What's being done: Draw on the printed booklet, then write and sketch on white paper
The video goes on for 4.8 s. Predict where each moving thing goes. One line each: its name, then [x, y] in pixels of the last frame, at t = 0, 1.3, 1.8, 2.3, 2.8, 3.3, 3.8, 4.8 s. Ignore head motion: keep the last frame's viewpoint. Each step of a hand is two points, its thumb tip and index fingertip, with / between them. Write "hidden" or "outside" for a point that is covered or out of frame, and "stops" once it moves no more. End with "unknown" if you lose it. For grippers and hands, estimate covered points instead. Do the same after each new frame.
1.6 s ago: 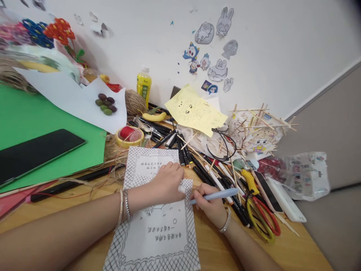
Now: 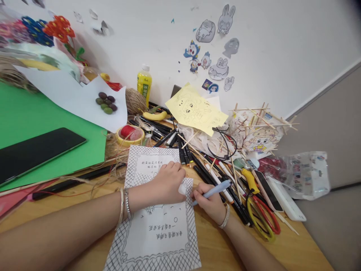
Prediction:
light blue pen: [213, 192] [214, 195] [212, 195] [219, 194] [213, 200] [213, 198] [215, 195] [213, 198]
crosshatch-bordered sheet with pavilion drawing: [159, 218] [157, 217] [157, 217] [157, 214] [156, 214] [156, 214] [156, 214] [155, 211]
left hand: [184, 197]/[183, 182] [186, 201]/[184, 181] [186, 202]/[184, 181] [186, 201]/[183, 180] [185, 206]/[185, 181] [185, 206]/[185, 181] stops

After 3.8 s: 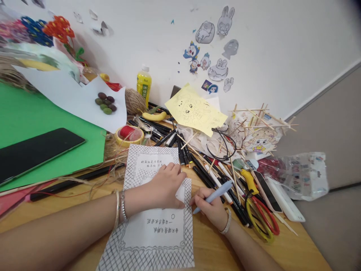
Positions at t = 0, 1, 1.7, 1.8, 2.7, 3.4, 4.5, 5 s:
right hand: [192, 196]/[204, 207] [189, 197]/[200, 207] [190, 199]/[202, 207] [191, 198]/[201, 207] [195, 193]/[203, 205] [187, 198]/[197, 209] [189, 201]/[202, 209] [189, 198]/[201, 209]

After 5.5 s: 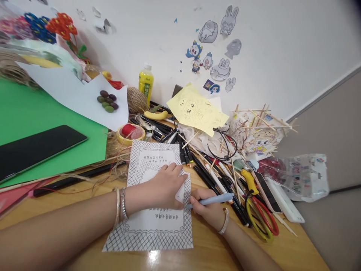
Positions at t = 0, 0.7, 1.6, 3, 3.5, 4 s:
light blue pen: [212, 201] [211, 198] [213, 201] [210, 200] [227, 184] hidden
crosshatch-bordered sheet with pavilion drawing: [156, 206] [156, 207] [156, 207] [156, 207] [162, 204] [200, 165]
left hand: [183, 209]/[186, 179] [182, 209]/[186, 179] [183, 207]/[185, 178] [181, 207]/[186, 180] [174, 185]/[176, 178] [183, 140]/[176, 147]
right hand: [189, 197]/[200, 208] [190, 197]/[202, 206] [189, 199]/[199, 211] [189, 203]/[203, 210] [212, 175]/[209, 185] [244, 167]/[219, 159]

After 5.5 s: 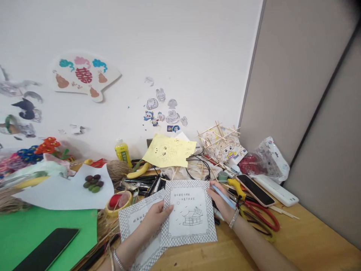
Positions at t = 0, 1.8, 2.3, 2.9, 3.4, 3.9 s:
light blue pen: [225, 197] [219, 199] [234, 194] [221, 203] [219, 199] [210, 205]
crosshatch-bordered sheet with pavilion drawing: [189, 212] [202, 200] [203, 199] [200, 228] [190, 223] [180, 222]
crosshatch-bordered sheet with mountain drawing: [141, 230] [144, 218] [145, 198] [162, 219] [158, 214] [146, 230]
left hand: [177, 205]/[172, 215] [141, 185]/[140, 185] [139, 181]/[136, 178] [158, 193]/[157, 189] [163, 207]/[166, 190] [163, 209]/[166, 203]
right hand: [207, 189]/[207, 185] [213, 187]/[208, 183] [217, 181]/[216, 182] [198, 201]/[202, 204] [198, 198]/[200, 200] [196, 201]/[193, 189]

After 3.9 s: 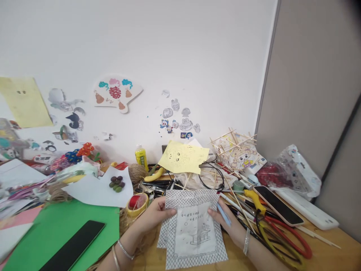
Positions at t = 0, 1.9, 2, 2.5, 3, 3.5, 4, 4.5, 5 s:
light blue pen: [224, 215] hidden [225, 209] [221, 215] [237, 209] [242, 202] [236, 212] stops
crosshatch-bordered sheet with pavilion drawing: [193, 228] [188, 216] [189, 217] [180, 239] [185, 235] [167, 197] [198, 225] [195, 221] [196, 221]
crosshatch-bordered sheet with mountain drawing: [164, 230] [175, 183] [175, 184] [189, 221] [206, 201] [210, 200] [218, 200] [221, 222] [223, 223]
left hand: [178, 212]/[180, 208] [176, 205]/[176, 202] [175, 206]/[176, 203] [178, 233]/[182, 217] [179, 218]/[181, 209] [164, 191]/[163, 185] [186, 206]/[185, 201] [182, 203]/[182, 206] [186, 207]/[185, 208]

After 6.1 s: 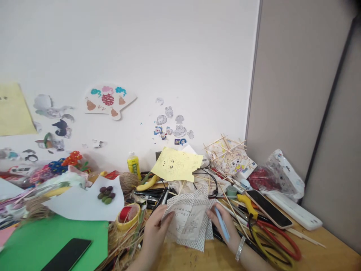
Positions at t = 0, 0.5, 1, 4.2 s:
light blue pen: [222, 224] [231, 224] [228, 220] [205, 116]
crosshatch-bordered sheet with pavilion drawing: [187, 222] [193, 217] [190, 215] [151, 197]
left hand: [176, 213]/[176, 212] [174, 212]/[173, 212] [175, 207]/[172, 213] [150, 166]/[155, 164]
right hand: [204, 212]/[210, 213] [212, 204]/[216, 210] [210, 206]/[210, 208] [194, 122]/[192, 124]

